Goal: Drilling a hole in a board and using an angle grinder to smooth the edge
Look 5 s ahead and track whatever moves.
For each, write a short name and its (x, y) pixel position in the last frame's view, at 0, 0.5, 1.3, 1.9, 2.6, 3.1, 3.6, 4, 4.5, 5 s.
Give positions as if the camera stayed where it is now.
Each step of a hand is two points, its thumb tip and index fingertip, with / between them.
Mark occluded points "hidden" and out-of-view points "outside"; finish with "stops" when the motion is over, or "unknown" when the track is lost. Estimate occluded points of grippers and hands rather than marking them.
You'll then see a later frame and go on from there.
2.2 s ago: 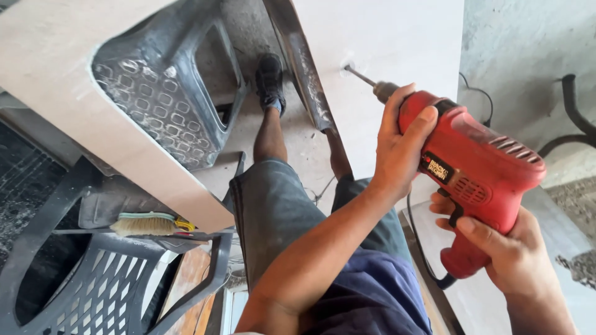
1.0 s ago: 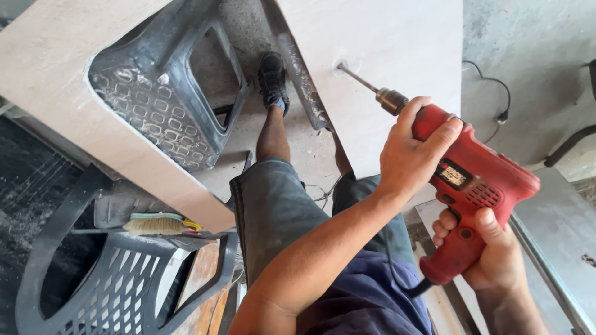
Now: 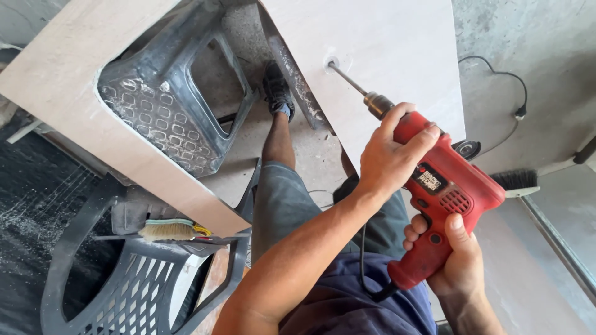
red electric drill: (440, 181) (433, 178) (393, 195) (367, 200) (348, 190) (308, 186) (294, 184) (288, 184) (289, 179) (279, 169)
left hand: (431, 129)/(421, 117) (423, 126)/(414, 116) (401, 150)/(393, 136) (377, 167)/(376, 143) (339, 159)/(338, 115) (293, 152)/(301, 116) (272, 156)/(297, 125) (274, 155)/(299, 128) (265, 132)/(282, 115) (263, 122)/(279, 107)
right hand: (459, 219)/(417, 202) (446, 217)/(415, 199) (392, 232)/(362, 215) (345, 242)/(333, 225) (314, 250)/(328, 244) (287, 269)/(319, 219) (286, 264)/(317, 204) (279, 263)/(314, 209) (275, 262)/(311, 211) (262, 258)/(302, 226)

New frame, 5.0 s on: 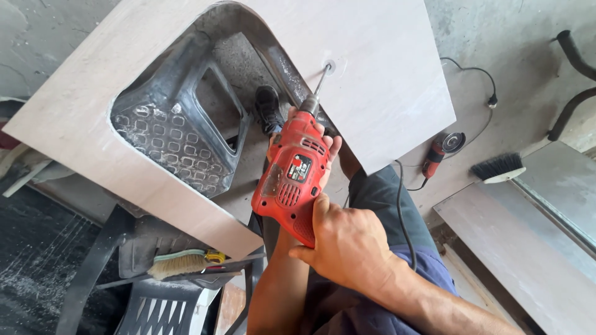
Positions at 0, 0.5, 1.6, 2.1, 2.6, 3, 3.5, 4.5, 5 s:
red electric drill: (294, 169) (290, 164) (346, 162) (436, 180) (445, 170) (440, 164) (327, 191) (345, 228) (326, 226)
left hand: (271, 131)/(284, 116) (273, 130)/(284, 118) (321, 118)/(323, 94) (420, 151)/(380, 113) (432, 141)/(378, 112) (430, 148)/(357, 116) (293, 161)/(334, 143) (311, 224)/(332, 197) (292, 217)/(315, 192)
right hand: (293, 255)/(327, 216) (285, 249)/(322, 211) (358, 251)/(380, 220) (438, 249)/(446, 206) (450, 238)/(459, 189) (466, 233)/(457, 168) (430, 141)/(432, 113) (331, 103)/(330, 73) (330, 174)/(326, 155)

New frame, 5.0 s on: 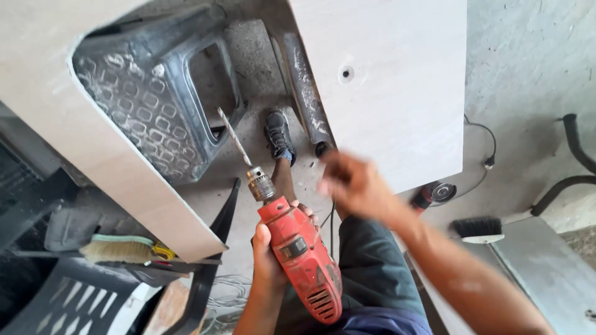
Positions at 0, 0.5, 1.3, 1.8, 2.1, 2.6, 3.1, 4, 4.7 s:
red electric drill: (298, 251) (322, 275) (433, 243) (387, 185) (391, 170) (377, 161) (393, 162) stops
red angle grinder: (430, 196) (430, 196) (430, 196) (430, 196) (446, 208) (444, 208) (461, 210) stops
black power plug: hidden hidden (406, 121) (406, 121) (406, 121) (406, 121) (406, 121) (430, 153) (438, 167)
left hand: (260, 230)/(295, 206) (304, 255)/(321, 238) (444, 265)/(435, 228) (399, 184)/(385, 171) (399, 165)/(392, 155) (380, 158)/(371, 141) (408, 180)/(413, 171) (469, 180)/(459, 191) (466, 181)/(462, 179)
right hand: (320, 189)/(320, 166) (362, 312)/(313, 219) (411, 264)/(450, 244) (418, 212)/(428, 218) (429, 204)/(438, 209) (426, 210)/(435, 210) (435, 159)/(454, 145) (498, 169)/(510, 168) (463, 191)/(473, 186)

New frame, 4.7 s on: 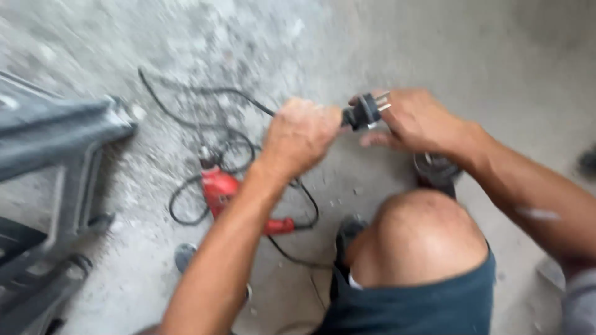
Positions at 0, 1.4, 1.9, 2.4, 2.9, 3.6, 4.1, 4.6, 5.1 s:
black power plug: (364, 111) (312, 109) (342, 109) (334, 106) (329, 116) (331, 127) (332, 128) (332, 133) (327, 147)
white and black extension cord socket: hidden (436, 34) (380, 90) (371, 100) (363, 120) (359, 126) (355, 130) (350, 131) (347, 144)
left hand: (336, 122)/(331, 124) (306, 128)/(304, 109) (331, 127)/(334, 100) (323, 127)/(328, 107) (314, 136)/(328, 124) (327, 144)/(323, 125) (320, 133)/(323, 123) (318, 144)/(326, 135) (326, 161)/(324, 141)
right hand: (353, 144)/(369, 114) (442, 39)/(447, 36) (379, 92)/(370, 86) (364, 94)/(369, 93) (365, 134)/(371, 126) (357, 146)/(352, 135) (357, 145)/(350, 141) (350, 148)/(358, 135) (353, 158)/(354, 148)

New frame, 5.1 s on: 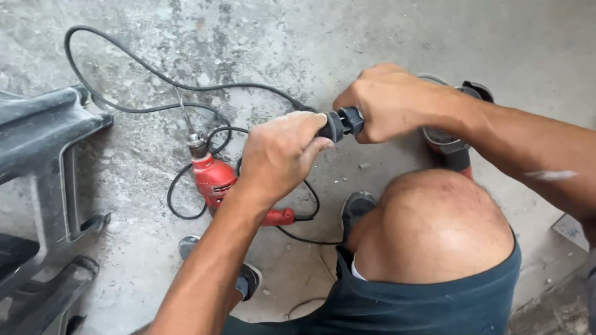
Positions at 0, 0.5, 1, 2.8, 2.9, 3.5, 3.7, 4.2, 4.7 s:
black power plug: (331, 127) (318, 74) hidden hidden hidden hidden hidden hidden hidden
white and black extension cord socket: (352, 120) (350, 69) hidden hidden hidden hidden hidden hidden hidden
left hand: (330, 143)/(327, 120) (301, 81)/(290, 60) (167, 118)/(159, 102) unknown
right hand: (360, 136)/(360, 125) (362, 88)/(376, 24) (440, 125)/(465, 103) unknown

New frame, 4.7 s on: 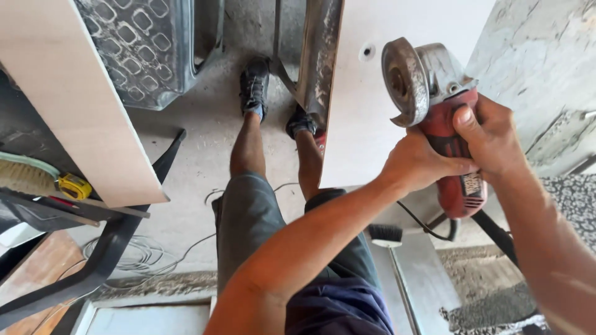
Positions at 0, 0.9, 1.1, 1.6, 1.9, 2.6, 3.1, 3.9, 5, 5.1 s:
red angle grinder: (442, 121) (437, 104) (436, 101) (435, 96) (434, 97) (433, 95) stops
left hand: (474, 168)/(451, 141) (470, 137)/(452, 119) (470, 133)/(451, 117) (470, 128)/(451, 111) (470, 129)/(452, 113) (467, 128)/(449, 111) (466, 126)/(448, 111) (463, 126)/(443, 110) (457, 131)/(443, 116) (456, 133)/(441, 117)
right hand: (459, 112)/(454, 120) (450, 88)/(451, 101) (446, 84)/(449, 99) (444, 80)/(447, 89) (443, 81)/(446, 89) (442, 79)/(451, 91) (442, 77)/(450, 88) (440, 80)/(445, 88) (440, 81)/(445, 90) (440, 82)/(444, 93)

